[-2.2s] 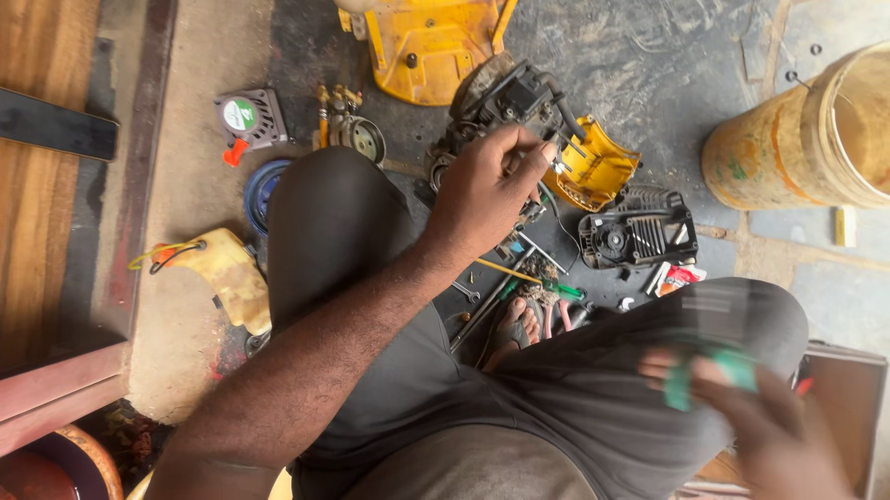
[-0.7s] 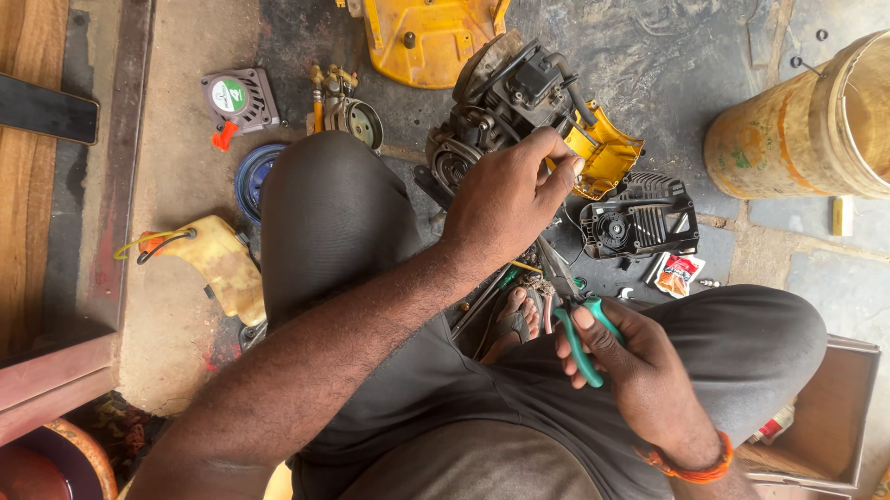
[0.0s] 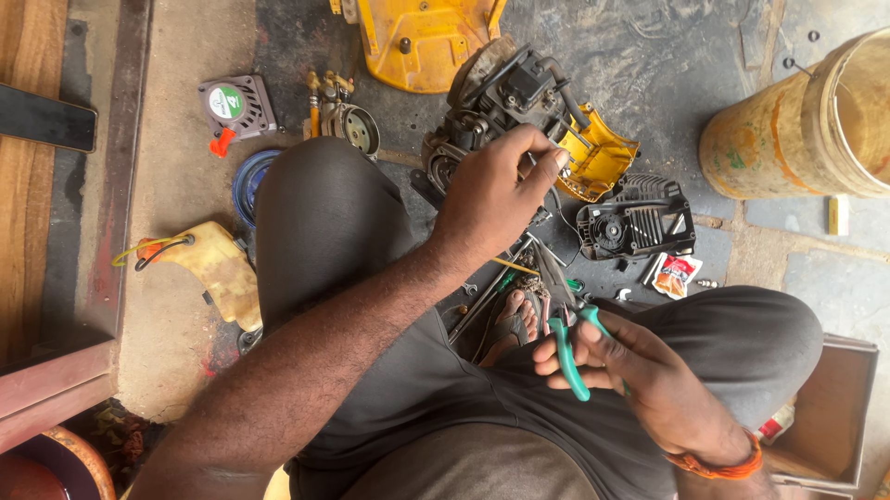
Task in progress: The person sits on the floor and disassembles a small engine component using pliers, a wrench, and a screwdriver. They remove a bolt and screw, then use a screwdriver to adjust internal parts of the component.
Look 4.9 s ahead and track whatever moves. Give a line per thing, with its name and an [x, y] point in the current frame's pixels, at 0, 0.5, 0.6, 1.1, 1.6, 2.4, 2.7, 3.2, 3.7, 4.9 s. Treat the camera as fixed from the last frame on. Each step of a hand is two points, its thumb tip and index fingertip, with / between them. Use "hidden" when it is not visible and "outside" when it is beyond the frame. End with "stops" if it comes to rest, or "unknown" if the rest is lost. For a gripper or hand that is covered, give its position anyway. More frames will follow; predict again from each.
green-handled pliers: [566, 317] [513, 311] [503, 310] [450, 304] stops
small metal carburetor: [548, 162] [515, 189] [512, 191] [509, 208] [529, 235] [523, 219] stops
small black throttle valve piece: hidden hidden hidden hidden hidden [581, 244] [580, 240] [578, 235] [581, 221] [528, 232]
left hand: [562, 157]/[550, 161] [530, 139]/[530, 164] [530, 137]/[528, 164] [538, 154]/[537, 177] [556, 198]/[557, 220] [537, 167]/[549, 195] [535, 168]/[547, 196] [534, 164]/[543, 193] [533, 169]/[542, 195] [533, 177]/[542, 203]
right hand: [589, 330]/[554, 342] [444, 314]/[445, 309] [429, 302]/[434, 291] [560, 301]/[548, 292] [584, 218]/[583, 194] [593, 235]/[567, 225] [568, 243]/[554, 225] [600, 234]/[573, 202] [596, 221]/[568, 214] [536, 254]/[545, 233]

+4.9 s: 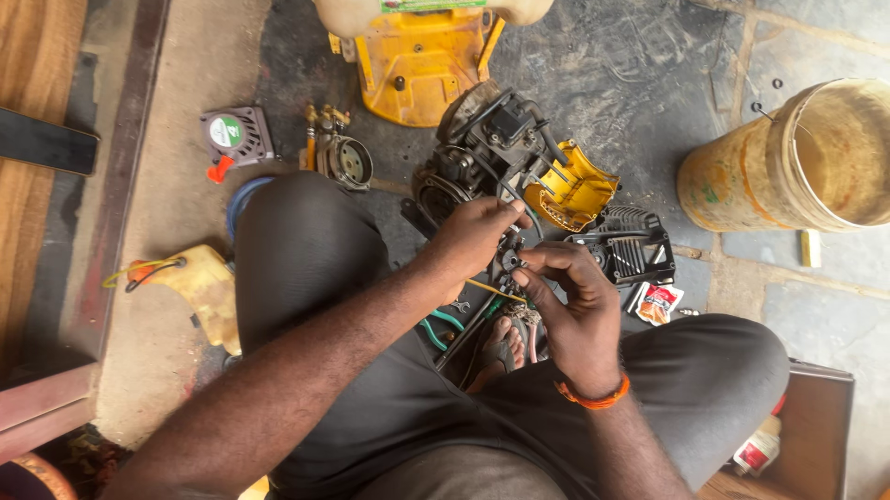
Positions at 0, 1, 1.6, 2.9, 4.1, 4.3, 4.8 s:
small metal carburetor: [508, 247] [509, 246] [505, 251] [510, 256] [514, 267] stops
small black throttle valve piece: [512, 260] [508, 263] [505, 270] [508, 271] [515, 283] stops
left hand: [518, 207]/[526, 232] [515, 204]/[523, 228] [514, 203]/[519, 230] [520, 206]/[528, 236] [537, 215]/[545, 254] stops
right hand: [519, 280]/[527, 261] [510, 280]/[518, 265] [511, 285]/[514, 269] [513, 287]/[522, 268] [510, 301]/[522, 279] stops

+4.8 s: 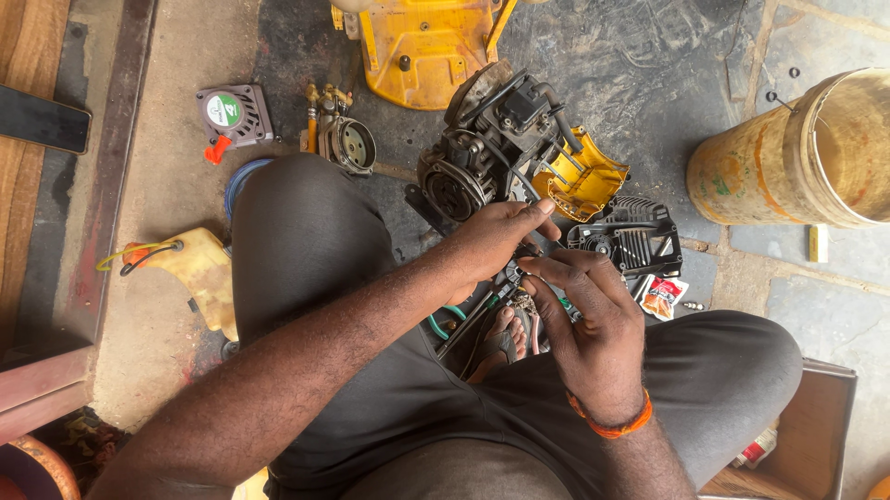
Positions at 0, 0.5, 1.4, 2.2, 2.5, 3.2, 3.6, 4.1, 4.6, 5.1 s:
small metal carburetor: [521, 256] [515, 253] [537, 251] [545, 276] [542, 270] [546, 242] [535, 236] [541, 248] [549, 249] [536, 245]
small black throttle valve piece: [520, 274] [513, 272] [550, 276] [567, 280] [563, 273] [558, 269] [605, 281] [547, 262] hidden hidden
left hand: [545, 203]/[551, 243] [527, 198]/[542, 239] [545, 266]/[565, 219] [559, 308]/[580, 214] [556, 303]/[573, 219] [552, 260]/[577, 215] [545, 236]/[565, 205] [542, 237]/[556, 198] [550, 251]/[564, 202] [550, 266]/[561, 200]
right hand: [524, 291]/[527, 267] [518, 286]/[523, 267] [554, 283]/[560, 255] [582, 291]/[568, 219] [582, 282]/[558, 214] [564, 284]/[563, 263] [614, 273]/[604, 261] [545, 274]/[555, 258] [550, 271]/[546, 264] [554, 263]/[537, 267]

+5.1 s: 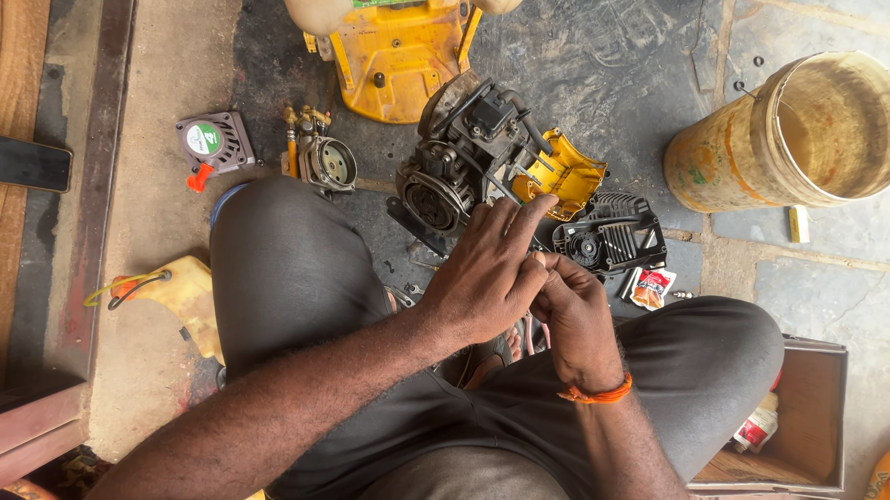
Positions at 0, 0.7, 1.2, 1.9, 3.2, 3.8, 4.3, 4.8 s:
small metal carburetor: [517, 246] [500, 242] [504, 251] [509, 251] [514, 258] [517, 260] stops
small black throttle valve piece: hidden [552, 249] [547, 257] [571, 243] [540, 259] [536, 269] [541, 262] [537, 272]
left hand: [532, 266]/[537, 200] [494, 199]/[531, 195] [502, 209]/[532, 208] [518, 233]/[541, 198] [521, 243]/[539, 191] [523, 249]/[546, 192] [526, 251]/[549, 191] [527, 258]/[549, 197]
right hand: [537, 262]/[521, 269] [571, 258]/[559, 237] [548, 273]/[548, 252] [577, 258]/[584, 233] [548, 279]/[564, 246] [545, 282]/[545, 259] [551, 281]/[562, 253] [544, 282]/[543, 259]

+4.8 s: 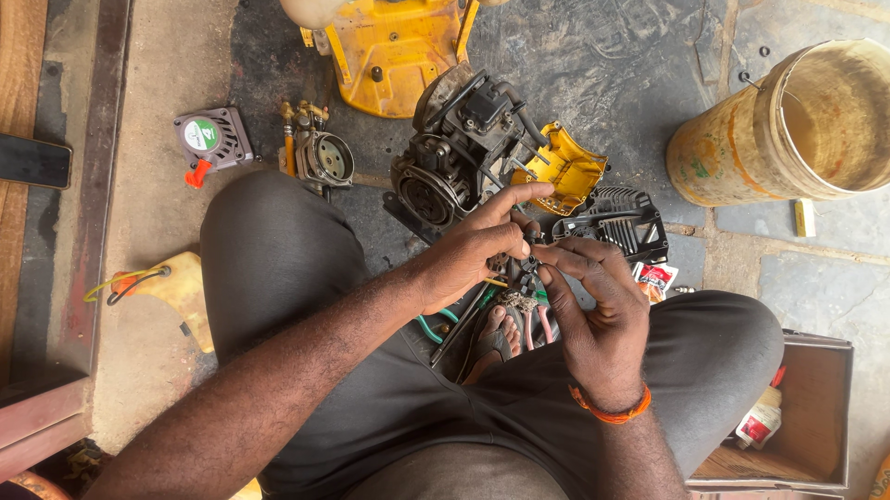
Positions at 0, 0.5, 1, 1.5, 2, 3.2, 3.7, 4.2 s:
small metal carburetor: [515, 261] [513, 265] [509, 266] [513, 273] [515, 266] [502, 300] [499, 313] [584, 308]
small black throttle valve piece: [533, 267] [526, 272] [521, 278] [520, 275] [520, 272] hidden hidden [592, 303]
left hand: [523, 253]/[546, 191] [522, 257]/[549, 191] [515, 233]/[556, 203] [517, 214]/[538, 216] [521, 203]/[523, 193] [481, 294]/[502, 278] [486, 278]/[504, 265] [563, 250]/[609, 243]
right hand: [539, 277]/[538, 254] [532, 286]/[535, 262] [525, 294]/[527, 270] [507, 292]/[512, 273] [516, 290]/[532, 253] [476, 353]/[464, 312] [484, 342]/[470, 294] [585, 330]/[575, 266]

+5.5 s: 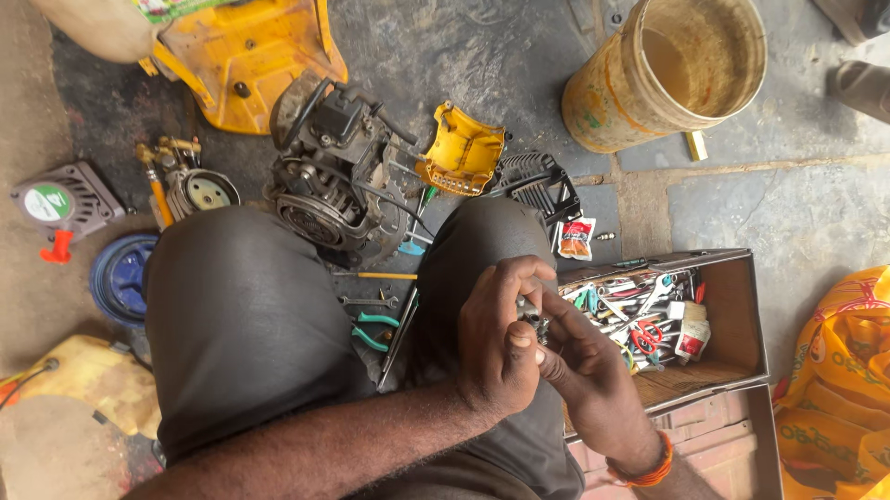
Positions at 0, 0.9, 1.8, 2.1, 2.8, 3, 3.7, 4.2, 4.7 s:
small metal carburetor: [530, 319] [487, 323] [302, 301] [346, 300] [401, 326] [347, 292] [311, 290] [129, 304] [94, 318]
left hand: [520, 328]/[545, 272] [434, 242]/[500, 262] [281, 272]/[329, 267] [335, 292]/[367, 271] [377, 284]/[414, 297] [341, 273]/[361, 262] [302, 271]/[316, 247] [112, 273]/[143, 245] [68, 308]/[94, 290]
right hand: [530, 353]/[531, 291] [534, 325]/[499, 297] [622, 274]/[683, 242] [612, 266]/[654, 244] [440, 297]/[406, 261] [564, 256]/[563, 230] [640, 250]/[595, 239] [444, 360]/[430, 331] [457, 345]/[459, 341]

